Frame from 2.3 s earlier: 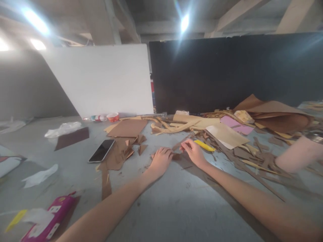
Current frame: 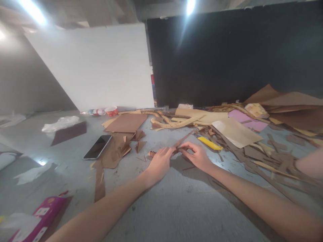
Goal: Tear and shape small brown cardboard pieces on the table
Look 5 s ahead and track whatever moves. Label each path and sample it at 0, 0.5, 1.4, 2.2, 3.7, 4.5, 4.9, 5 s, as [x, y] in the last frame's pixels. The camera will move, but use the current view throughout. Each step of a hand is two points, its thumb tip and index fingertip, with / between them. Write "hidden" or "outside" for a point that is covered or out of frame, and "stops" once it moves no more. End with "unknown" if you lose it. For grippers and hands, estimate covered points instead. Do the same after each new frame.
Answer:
left hand: [168, 155]/[176, 152] [171, 154]/[175, 149] [169, 152]/[173, 149] [171, 153]/[174, 152] [172, 155]/[175, 153] [170, 152]/[173, 145] stops

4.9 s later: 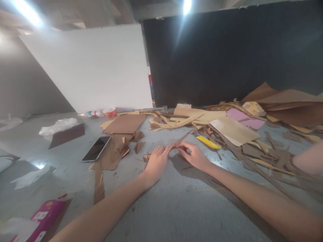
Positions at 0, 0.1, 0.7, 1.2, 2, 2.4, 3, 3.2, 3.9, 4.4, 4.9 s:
pleated brown cardboard strip: [159, 155] [159, 155] [160, 155] [162, 154] [162, 154] [162, 154] [165, 153] stops
left hand: [165, 154]/[174, 145] [165, 153]/[173, 145] [167, 152]/[174, 146] [170, 154]/[176, 148] [171, 154]/[177, 147] [171, 155]/[178, 149] [170, 154]/[177, 149] [167, 154]/[176, 150] [166, 156]/[175, 154] [172, 157]/[177, 155] [166, 158]/[177, 156]
right hand: [178, 149]/[176, 150] [178, 148]/[177, 150] [178, 150]/[178, 151] [177, 151]/[177, 153] [178, 153]/[176, 154] [178, 153]/[177, 154] [180, 150]/[179, 148] [179, 152]/[178, 151] [179, 157]/[177, 156] [180, 158]/[176, 155] [179, 155]/[176, 155]

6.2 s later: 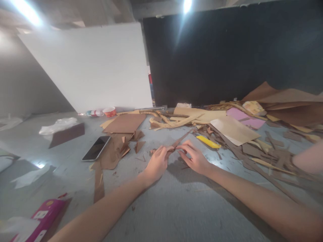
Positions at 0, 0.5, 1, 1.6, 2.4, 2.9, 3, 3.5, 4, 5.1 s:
pleated brown cardboard strip: [167, 151] [166, 151] [166, 152] [167, 152] [162, 133] stops
small brown cardboard piece: [139, 147] [139, 147] [139, 147] [139, 147] [139, 147] [139, 147] [139, 147] [163, 147] [170, 149] [175, 148]
left hand: [167, 152]/[173, 151] [170, 154]/[175, 152] [171, 155]/[177, 153] [171, 154]/[176, 153] [164, 151]/[169, 144] [155, 149]/[154, 144] [155, 148]/[154, 145] [160, 149]/[165, 142] [172, 151]/[169, 142] [157, 143]/[159, 139]
right hand: [180, 153]/[175, 150] [179, 153]/[175, 152] [178, 154]/[174, 155] [177, 154]/[175, 154] [183, 142]/[181, 146] [182, 145]/[180, 149] [182, 145]/[180, 150] [181, 146]/[181, 150] [175, 154]/[177, 156] [178, 146]/[183, 155]

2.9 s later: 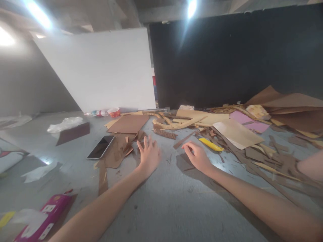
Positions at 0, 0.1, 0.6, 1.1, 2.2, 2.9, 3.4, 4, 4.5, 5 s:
small brown cardboard piece: [142, 147] [142, 147] [165, 148] [173, 149] [178, 149] [177, 153] [176, 151] [179, 145] [176, 153] [175, 151]
left hand: [158, 149]/[156, 145] [158, 149]/[156, 146] [162, 150]/[168, 143] [175, 152]/[172, 143] [160, 143]/[162, 139] [176, 154]/[169, 161] [177, 155]/[172, 161] [160, 146]/[161, 143] [170, 152]/[177, 149] [172, 148]/[171, 145]
right hand: [185, 146]/[183, 151] [185, 147]/[183, 151] [184, 148]/[183, 152] [177, 155]/[179, 157] [181, 147]/[186, 157] [180, 151]/[186, 160] [180, 150]/[189, 159] [183, 145]/[182, 145] [178, 154]/[176, 149] [183, 153]/[178, 148]

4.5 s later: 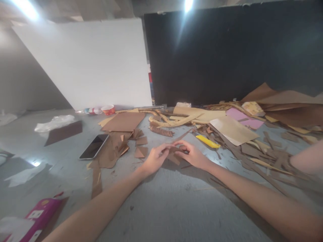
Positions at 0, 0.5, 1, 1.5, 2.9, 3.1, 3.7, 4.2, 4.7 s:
left hand: [167, 150]/[174, 146] [169, 146]/[168, 143] [170, 148]/[167, 146] [171, 147]/[172, 151] [173, 153]/[174, 158] [172, 156]/[172, 162] [170, 153]/[170, 154] [169, 158]/[177, 153] [169, 159]/[177, 153]
right hand: [175, 152]/[173, 147] [180, 150]/[175, 146] [174, 154]/[173, 155] [176, 149]/[176, 148] [175, 150]/[180, 157] [173, 156]/[180, 160] [176, 149]/[180, 155] [177, 150]/[177, 146] [177, 150]/[178, 149]

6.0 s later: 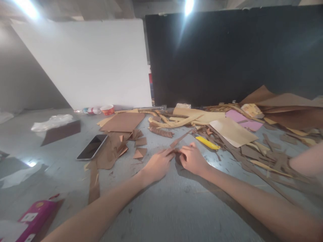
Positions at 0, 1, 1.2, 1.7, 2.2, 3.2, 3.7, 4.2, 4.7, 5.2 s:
right hand: [182, 154]/[180, 158] [181, 158]/[180, 162] [180, 158]/[180, 162] [180, 157]/[175, 157] [180, 158]/[174, 157] [181, 155]/[180, 158] [183, 154]/[181, 159] [182, 155]/[181, 159] [182, 155]/[179, 157] [172, 161]/[174, 161]

